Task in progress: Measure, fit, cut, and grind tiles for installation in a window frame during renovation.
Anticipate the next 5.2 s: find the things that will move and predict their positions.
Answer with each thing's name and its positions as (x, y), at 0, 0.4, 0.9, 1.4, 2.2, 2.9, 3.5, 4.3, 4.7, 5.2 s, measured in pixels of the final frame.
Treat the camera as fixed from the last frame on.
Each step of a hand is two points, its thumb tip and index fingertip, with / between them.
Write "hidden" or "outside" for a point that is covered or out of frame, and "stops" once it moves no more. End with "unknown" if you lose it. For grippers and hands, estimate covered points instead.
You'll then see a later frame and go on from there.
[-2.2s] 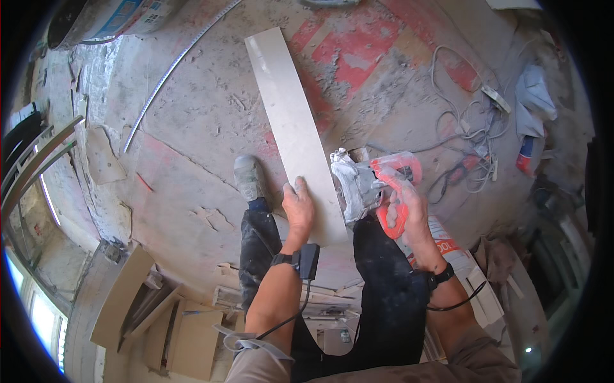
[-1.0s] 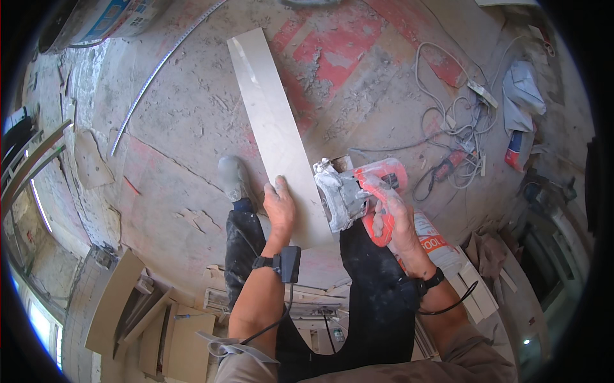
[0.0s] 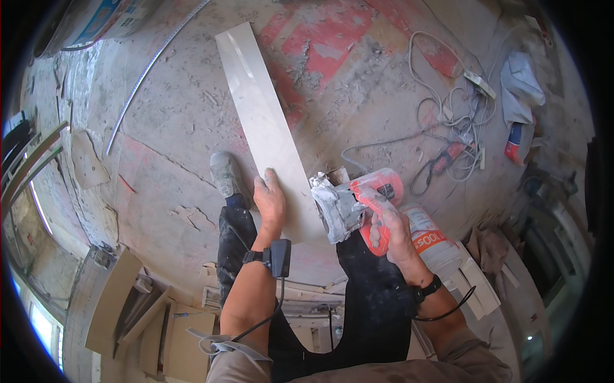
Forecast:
long beige tile: (268, 131) (268, 133) (261, 127) (255, 130) (236, 121) (243, 116) (256, 95) stops
red handheld tile saw: (357, 202) (359, 208) (353, 184) (332, 120) (368, 74) (383, 75) stops
angle grinder with orange pad: (450, 154) (450, 154) (450, 154) (450, 154) (450, 154) (447, 147) (444, 195) (337, 144) (322, 135) (321, 130)
left hand: (268, 167)/(270, 176) (265, 167)/(267, 174) (263, 169)/(264, 175) (259, 171)/(262, 178) (242, 162)/(241, 160) (246, 127)/(240, 125) (374, 113)/(371, 110) (313, 109)/(344, 100) (311, 101)/(333, 98) (310, 91)/(330, 102)
right hand: (388, 208)/(366, 198) (388, 216)/(367, 204) (367, 197)/(358, 211) (331, 122)/(322, 124) (399, 78)/(389, 78) (428, 149)/(442, 158) (448, 208)/(449, 200) (344, 160)/(323, 137) (311, 151)/(312, 123) (303, 149)/(308, 117)

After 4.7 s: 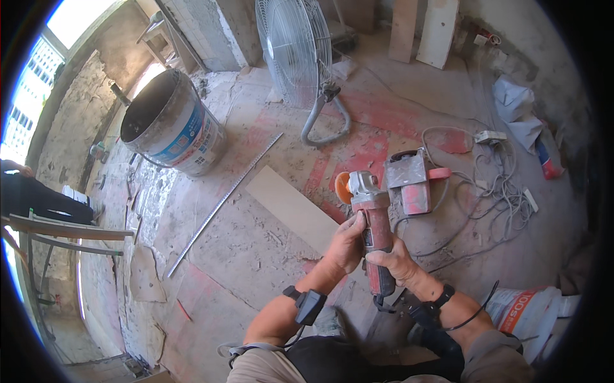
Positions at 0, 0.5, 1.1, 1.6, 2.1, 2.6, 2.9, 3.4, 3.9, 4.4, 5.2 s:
long beige tile: (312, 223) (312, 223) (317, 233) (305, 242) (259, 223) (274, 234) (266, 242) (263, 242) (262, 244) (261, 248) (268, 244)
angle grinder with orange pad: (374, 228) (374, 232) (396, 229) (433, 219) (401, 215) (379, 227) (364, 223) (361, 222) (364, 224) (365, 226) (378, 214)
left hand: (359, 210)/(377, 207) (358, 208)/(378, 216) (246, 193)/(259, 201) (199, 207)/(213, 197) (177, 260)/(177, 245) (188, 291)/(191, 263) (183, 295)/(187, 261) (179, 291)/(185, 261) (180, 291)/(185, 262) (179, 296)/(188, 263) (180, 294)/(195, 271)
right hand: (370, 253)/(367, 235) (364, 259)/(363, 236) (389, 242)/(391, 224) (424, 233)/(420, 219) (401, 213)/(400, 196) (377, 224)/(379, 210) (362, 226)/(365, 213) (358, 229)/(367, 214) (362, 232)/(371, 212) (365, 232)/(375, 212) (373, 224)/(384, 203)

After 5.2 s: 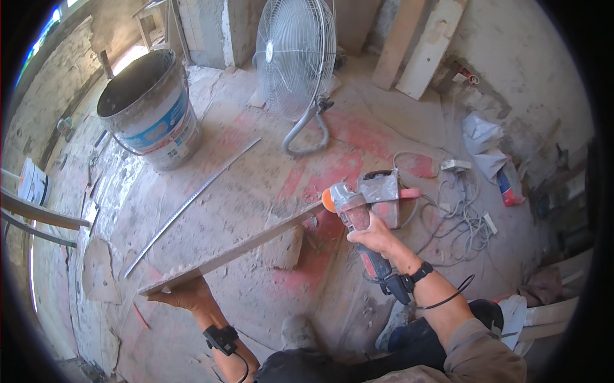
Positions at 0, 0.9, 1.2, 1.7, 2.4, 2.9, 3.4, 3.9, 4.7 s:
long beige tile: (240, 249) (244, 248) (244, 247) (250, 242) (246, 243) (245, 243) (238, 245) (242, 241) (246, 240)
angle grinder with orange pad: (359, 224) (363, 224) (359, 226) (370, 220) (364, 222) (367, 221) (350, 233) (364, 224) (365, 221)
left hand: (145, 297)/(162, 272) (144, 298)/(165, 274) (143, 297)/(163, 272) (141, 292)/(154, 263) (141, 291)/(150, 258) (142, 291)/(148, 257) (141, 289)/(144, 255) stops
right hand: (348, 235)/(356, 217) (356, 230)/(358, 217) (353, 233)/(354, 218) (363, 225)/(364, 216) (357, 229)/(358, 217) (361, 228)/(361, 217) (346, 244)/(348, 227) (360, 228)/(361, 217) (360, 224)/(364, 207)

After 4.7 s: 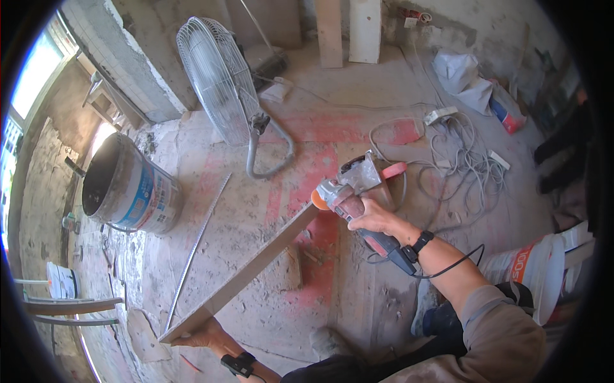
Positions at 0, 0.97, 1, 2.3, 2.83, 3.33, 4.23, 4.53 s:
long beige tile: (248, 273) (247, 272) (248, 273) (249, 272) (240, 281) stops
angle grinder with orange pad: (357, 214) (367, 212) (366, 212) (359, 214) (349, 219) (344, 223) (314, 253) (320, 246)
right hand: (351, 221)/(352, 200) (360, 222)/(362, 202) (358, 221)/(360, 201) (353, 225)/(352, 203) (347, 233)/(349, 208) (339, 239)/(342, 211) (314, 270)/(317, 240) (316, 266)/(321, 238)

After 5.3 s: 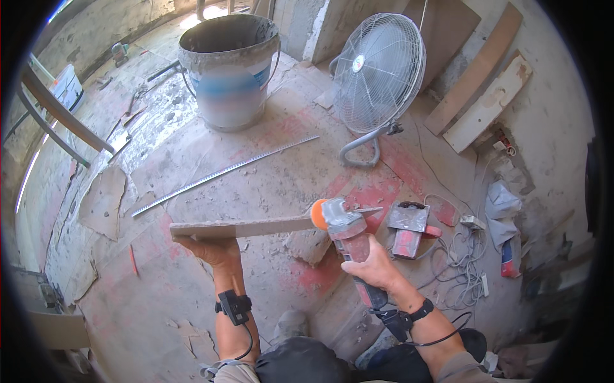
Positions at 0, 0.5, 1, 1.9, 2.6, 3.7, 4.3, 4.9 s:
long beige tile: (280, 225) (276, 224) (269, 225) (247, 229) (251, 228) (303, 227) stops
angle grinder with orange pad: (354, 245) (341, 246) (325, 246) (302, 248) (307, 252) (268, 255) (263, 254) (258, 254)
left hand: (172, 239)/(188, 207) (174, 239)/(190, 206) (175, 239)/(193, 207) (180, 239)/(200, 213) (188, 239)/(207, 216) (187, 241)/(214, 208) stops
right hand: (344, 260)/(357, 236) (332, 262)/(346, 234) (318, 266)/(332, 233) (294, 270)/(308, 234) (295, 274)/(307, 237) (264, 284)/(274, 231) (261, 283)/(270, 230) (260, 284)/(269, 232)

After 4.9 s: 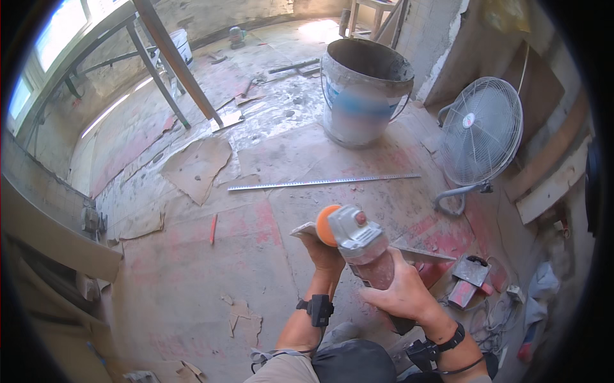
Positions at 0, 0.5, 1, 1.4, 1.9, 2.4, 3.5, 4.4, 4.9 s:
long beige tile: (403, 253) (404, 253) (403, 254) (405, 253) (329, 239) (328, 238) (359, 246) (351, 246) (365, 246)
angle grinder with orange pad: (370, 261) (373, 261) (365, 260) (374, 261) (386, 269) (385, 271) (405, 279) (398, 282) (406, 285)
left hand: (292, 232)/(326, 209) (292, 231)/(326, 209) (291, 233)/(323, 209) (289, 234)/(320, 210) (290, 234)/(312, 216) (288, 233)/(311, 219) stops
right hand: (366, 287)/(382, 245) (365, 287)/(382, 245) (362, 286)/(377, 246) (366, 287)/(380, 247) (376, 288)/(390, 253) (376, 291)/(390, 257) (394, 294)/(410, 269) (392, 299)/(408, 273) (398, 300)/(414, 277)

